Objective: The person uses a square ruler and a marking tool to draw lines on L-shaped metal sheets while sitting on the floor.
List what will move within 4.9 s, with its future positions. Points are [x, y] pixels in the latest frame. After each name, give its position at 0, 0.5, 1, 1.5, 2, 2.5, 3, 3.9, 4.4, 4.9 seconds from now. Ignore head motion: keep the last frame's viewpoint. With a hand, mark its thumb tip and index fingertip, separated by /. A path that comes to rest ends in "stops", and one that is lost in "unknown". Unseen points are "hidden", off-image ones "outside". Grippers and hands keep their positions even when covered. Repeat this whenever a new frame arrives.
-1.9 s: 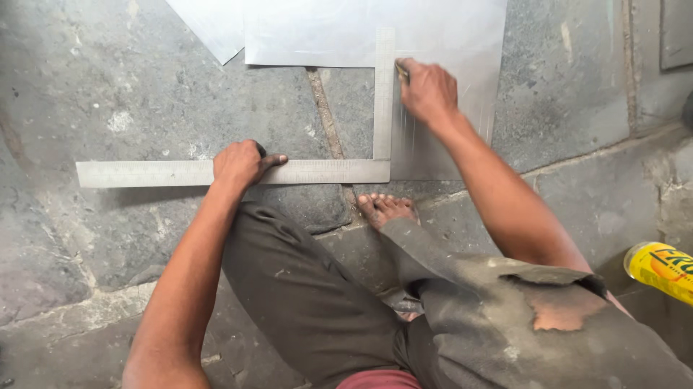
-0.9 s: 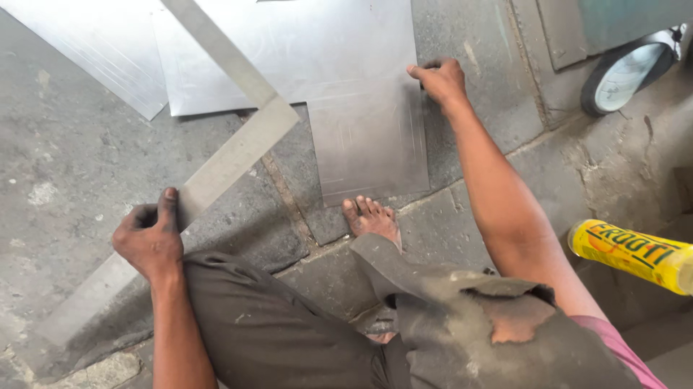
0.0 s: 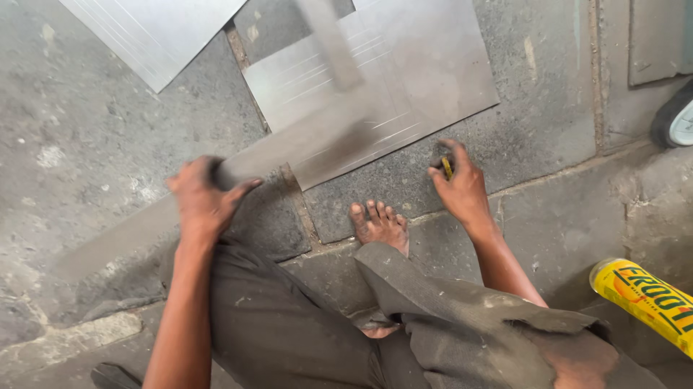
steel L-shaped square ruler: [271, 151] [299, 162] [303, 164] [246, 112] [226, 90] [227, 94] [227, 104] [311, 160] [313, 162] [311, 166]
small yellow marking tool: [446, 166] [437, 178] [371, 184] [409, 198] [418, 189] [416, 185] [416, 189] [407, 175] [386, 179] [364, 164]
left hand: [260, 186]/[224, 167] [289, 185]/[260, 168] [290, 187]/[264, 170] [235, 158]/[196, 153] [229, 147]/[193, 150] [230, 147]/[194, 150] [229, 150]/[191, 151] [295, 186]/[269, 170] stops
right hand: [436, 167]/[440, 144] [429, 174]/[428, 161] [366, 185]/[360, 175] [404, 192]/[407, 179] [407, 187]/[413, 175] [408, 184]/[412, 172] [406, 185]/[411, 175] [407, 176]/[401, 160] [382, 183]/[381, 176] [359, 170]/[359, 160]

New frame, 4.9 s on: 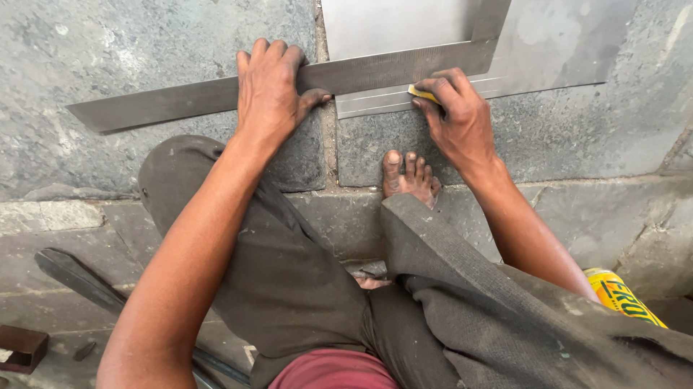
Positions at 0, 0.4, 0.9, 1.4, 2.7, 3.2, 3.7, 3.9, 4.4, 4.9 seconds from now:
steel L-shaped square ruler: [355, 75] [354, 74] [357, 70] [357, 69] [330, 98] [333, 100] [320, 104] [321, 105] [324, 106] [322, 100]
small yellow marking tool: [424, 94] [424, 94] [447, 87] [448, 87] [478, 52] [475, 70] [493, 138] [496, 140] [471, 70] [468, 91]
left hand: [327, 99]/[301, 67] [326, 100]/[301, 67] [329, 95]/[303, 62] [328, 95]/[302, 61] [312, 87]/[267, 94] [315, 84]/[270, 86] [301, 92]/[260, 98] [302, 93]/[256, 97] [305, 94]/[254, 93] [303, 91]/[251, 83]
right hand: [414, 100]/[421, 87] [424, 100]/[426, 102] [437, 92]/[443, 79] [438, 89]/[444, 80] [483, 49]/[476, 47] [471, 70]/[469, 67] [487, 145]/[490, 123] [494, 144]/[497, 126] [474, 75]/[469, 44] [466, 102]/[461, 71]

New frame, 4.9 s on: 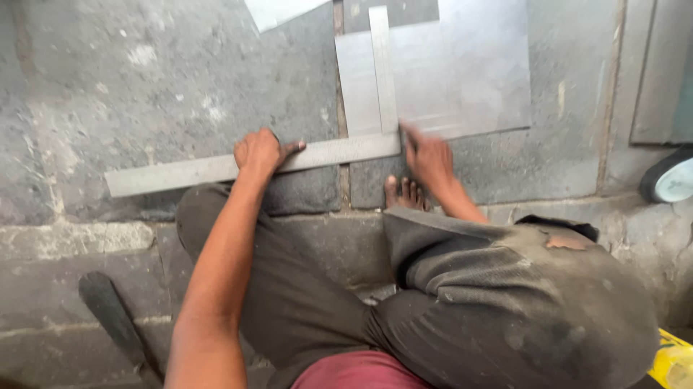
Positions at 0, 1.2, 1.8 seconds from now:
steel L-shaped square ruler: [316, 155] [163, 148] [163, 148]
small yellow marking tool: [407, 134] [406, 191] hidden
large long-handled metal shears: [128, 340] [165, 382] outside
left hand: [303, 151]/[269, 152] [189, 373]/outside outside
right hand: [410, 144]/[402, 127] [339, 186]/[332, 172] [348, 154]/[339, 140]

